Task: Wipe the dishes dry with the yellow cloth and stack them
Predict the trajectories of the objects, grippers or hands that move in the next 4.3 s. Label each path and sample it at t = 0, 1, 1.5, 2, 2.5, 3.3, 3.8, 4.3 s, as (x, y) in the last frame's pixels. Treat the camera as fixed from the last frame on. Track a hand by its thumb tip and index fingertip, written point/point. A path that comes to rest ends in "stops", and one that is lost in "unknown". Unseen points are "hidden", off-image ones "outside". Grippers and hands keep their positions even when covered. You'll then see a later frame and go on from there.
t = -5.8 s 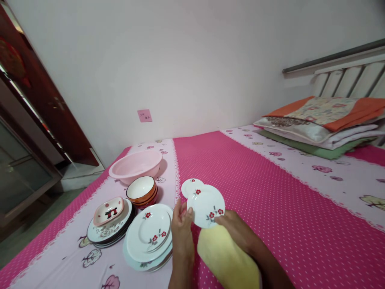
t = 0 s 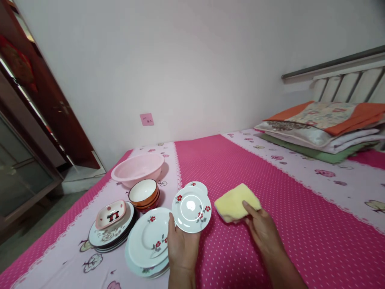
yellow cloth: (236, 202) (191, 221) (216, 228) (214, 206) (201, 230) (228, 209) (216, 238) (202, 205)
small white plate with red flowers: (191, 210) (192, 216) (192, 220) (195, 218) (198, 217) (226, 250) (192, 218) (192, 208)
right hand: (243, 199)/(242, 196) (186, 237)/(173, 230) (211, 232)/(197, 225) (209, 211)/(196, 199) (200, 242)/(186, 238) (229, 201)/(222, 197) (203, 204)/(200, 202) (204, 215)/(199, 202)

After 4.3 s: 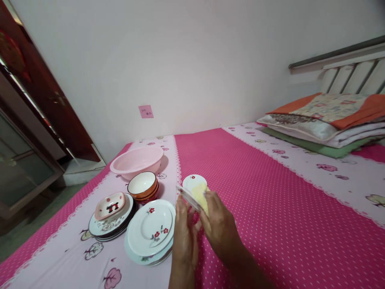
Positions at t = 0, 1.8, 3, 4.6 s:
yellow cloth: (201, 197) (187, 233) (198, 202) (235, 249)
small white plate with red flowers: (191, 201) hidden (199, 223) (207, 197)
right hand: (203, 208)/(198, 195) (179, 230)/(170, 230) (214, 215)/(195, 197) (217, 204)/(210, 205)

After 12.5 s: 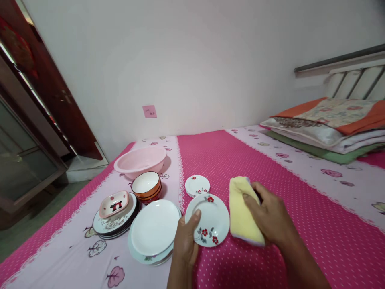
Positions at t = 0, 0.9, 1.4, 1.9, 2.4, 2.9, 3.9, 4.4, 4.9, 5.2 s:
yellow cloth: (244, 210) (215, 213) (223, 214) (203, 226) (188, 216) (200, 209) (209, 205) (186, 245) (204, 217) (201, 208)
small white plate with red flowers: (208, 220) (194, 214) (203, 224) (182, 211) (184, 220) (194, 233) (206, 232) (183, 218) (191, 222) (201, 226)
left hand: (200, 208)/(202, 205) (183, 206)/(181, 202) (193, 203)/(191, 199) (166, 207)/(166, 204) (161, 203)/(179, 194) (174, 211)/(186, 200) (189, 211)/(207, 204) (164, 209)/(179, 193) (170, 207)/(185, 192) (181, 208)/(193, 196)
right hand: (244, 193)/(241, 191) (205, 202)/(204, 194) (212, 209)/(208, 198) (194, 211)/(193, 207) (194, 225)/(182, 207) (204, 219)/(189, 202) (217, 207)/(206, 201) (200, 255)/(185, 255) (217, 223)/(201, 220) (203, 216)/(192, 213)

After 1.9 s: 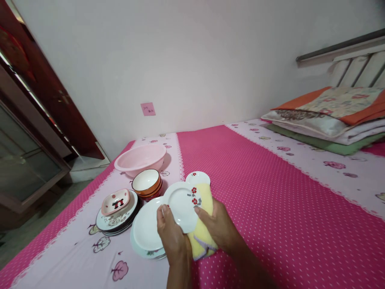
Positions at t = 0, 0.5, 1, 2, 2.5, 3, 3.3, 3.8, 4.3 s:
yellow cloth: (203, 222) (187, 212) (199, 204) (208, 201) (186, 240) (203, 213) (200, 204) (181, 233) (242, 217)
small white plate with red flowers: (182, 207) (184, 216) (194, 228) (206, 227) (182, 214) (190, 217) (201, 222) (185, 215) (182, 216)
left hand: (165, 204)/(166, 201) (161, 200)/(178, 190) (174, 207)/(186, 196) (189, 207)/(206, 199) (163, 206)/(178, 189) (169, 203)/(184, 189) (181, 204)/(192, 192) (167, 202)/(183, 190) (161, 205)/(178, 191)
right hand: (194, 206)/(193, 203) (193, 220)/(181, 203) (203, 214)/(187, 198) (216, 202)/(204, 197) (200, 250)/(185, 250) (216, 219)/(200, 215) (202, 212)/(191, 209) (191, 243)/(175, 240) (231, 215)/(224, 223)

